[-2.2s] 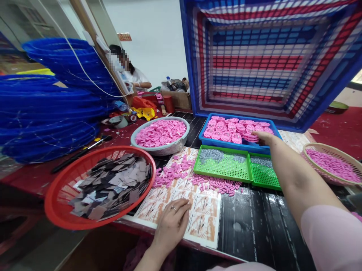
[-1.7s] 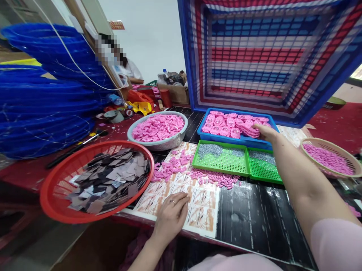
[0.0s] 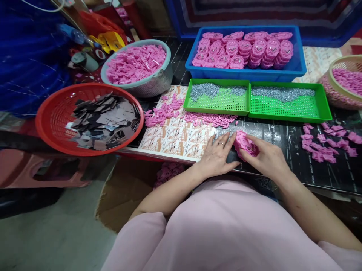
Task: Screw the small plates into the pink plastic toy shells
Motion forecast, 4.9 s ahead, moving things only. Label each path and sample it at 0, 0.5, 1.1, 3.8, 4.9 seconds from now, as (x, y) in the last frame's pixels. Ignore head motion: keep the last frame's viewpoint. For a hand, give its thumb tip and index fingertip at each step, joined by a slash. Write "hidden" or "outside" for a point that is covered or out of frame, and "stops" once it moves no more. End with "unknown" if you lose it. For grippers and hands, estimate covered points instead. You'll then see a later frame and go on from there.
pink plastic toy shell: (244, 148) (245, 150) (230, 149) (226, 146) (226, 146)
pink plastic toy shell: (246, 145) (259, 140) (243, 148) stops
pink plastic toy shell: (248, 143) (261, 137) (266, 140) (257, 151) (257, 151)
small gray plate: hidden hidden hidden (109, 95) (237, 157)
left hand: (239, 163)/(235, 134) (252, 161)/(249, 133) (231, 160)/(240, 133) (100, 99)/(105, 99) (237, 158)/(230, 164)
right hand: (243, 150)/(245, 136) (255, 144)/(261, 133) (260, 144)/(271, 132) (239, 149)/(238, 139) (249, 164)/(241, 156)

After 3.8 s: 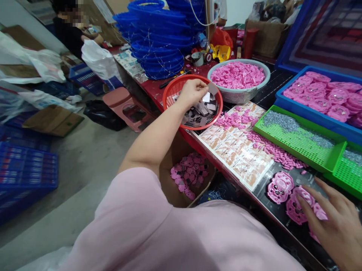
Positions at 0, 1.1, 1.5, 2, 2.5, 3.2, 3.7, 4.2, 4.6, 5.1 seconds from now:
small gray plate: (213, 89) (293, 207) (290, 195) (276, 188) stops
small gray plate: hidden (277, 205) (258, 181) (276, 199) (305, 225) (302, 214) (301, 207) (301, 207) hidden hidden
small gray plate: hidden hidden hidden hidden hidden hidden hidden hidden (358, 232) (332, 229)
left hand: (207, 89)/(208, 90) (298, 208)/(283, 208) (271, 178)/(274, 180) (276, 183)/(276, 179) (328, 225)/(310, 227) (261, 195)/(266, 199) (203, 119)/(202, 117) (282, 171)/(283, 171) (334, 208)/(344, 210) (326, 235)/(324, 218)
right hand: (303, 200)/(302, 187) (309, 226)/(309, 212) (295, 206)/(299, 197) (286, 200)/(295, 190) (314, 232)/(320, 224) unknown

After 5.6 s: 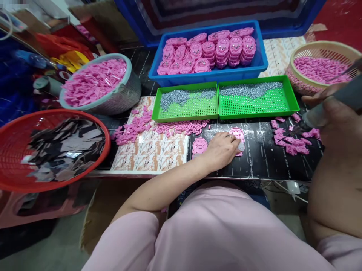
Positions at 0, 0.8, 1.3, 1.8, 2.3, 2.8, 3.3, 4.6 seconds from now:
gray electric screwdriver: (337, 103) (296, 46) (292, 48) (310, 105) (309, 131) (302, 130) hidden (338, 59)
right hand: (311, 108)/(349, 68) (250, 53)/(261, 45) (247, 54)/(255, 54) (254, 82)/(251, 72) (274, 118)/(274, 89) (262, 122)/(265, 120) unknown

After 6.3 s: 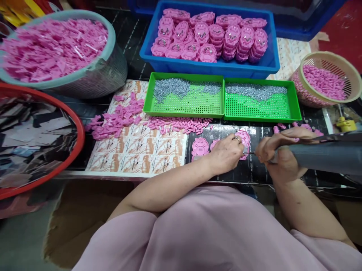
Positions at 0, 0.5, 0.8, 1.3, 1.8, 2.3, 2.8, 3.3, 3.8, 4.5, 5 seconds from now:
gray electric screwdriver: (320, 157) (358, 103) outside outside (359, 110) (358, 171) (350, 185) (331, 174) (321, 156) (317, 144) (353, 175)
left hand: (242, 153)/(238, 151) (241, 153)/(238, 151) (243, 155)/(243, 147) (245, 152)/(245, 147) (242, 145)/(247, 139) (243, 150)/(237, 149) (245, 156)/(238, 155) (237, 159)/(237, 157) (235, 158)/(234, 157) (242, 155)/(239, 153) (245, 155)/(241, 154)

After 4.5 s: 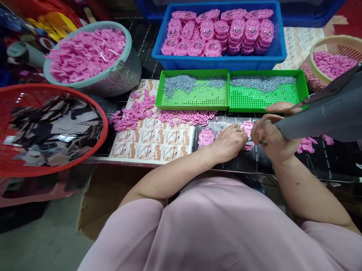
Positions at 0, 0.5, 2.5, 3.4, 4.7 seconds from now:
pink plastic toy shell: (218, 138) (218, 138) (218, 138) (223, 149) (223, 148)
gray electric screwdriver: (317, 120) (345, 139) hidden outside (354, 34)
left hand: (247, 145)/(245, 144) (249, 144)/(246, 143) (247, 148)/(254, 141) (229, 132)/(229, 132) (245, 104)/(239, 104)
right hand: (258, 127)/(267, 110) (328, 132)/(305, 124) unknown

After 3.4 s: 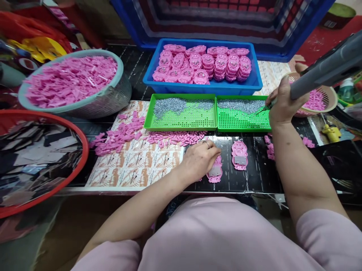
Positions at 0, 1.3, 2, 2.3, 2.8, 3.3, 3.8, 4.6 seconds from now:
gray electric screwdriver: (320, 74) (307, 83) (282, 140) (277, 163) (267, 186) (269, 183) (270, 180) (269, 178)
left hand: (219, 153)/(219, 152) (233, 126)/(227, 125) (227, 146)/(224, 145) (220, 155)/(222, 152) (220, 164)/(219, 162) (220, 170)/(218, 168) (220, 176)/(216, 176) (215, 175)/(214, 177)
right hand: (282, 76)/(291, 72) (274, 82)/(283, 76) (308, 130)/(275, 149) (304, 155)/(269, 168) (288, 186)/(290, 152) unknown

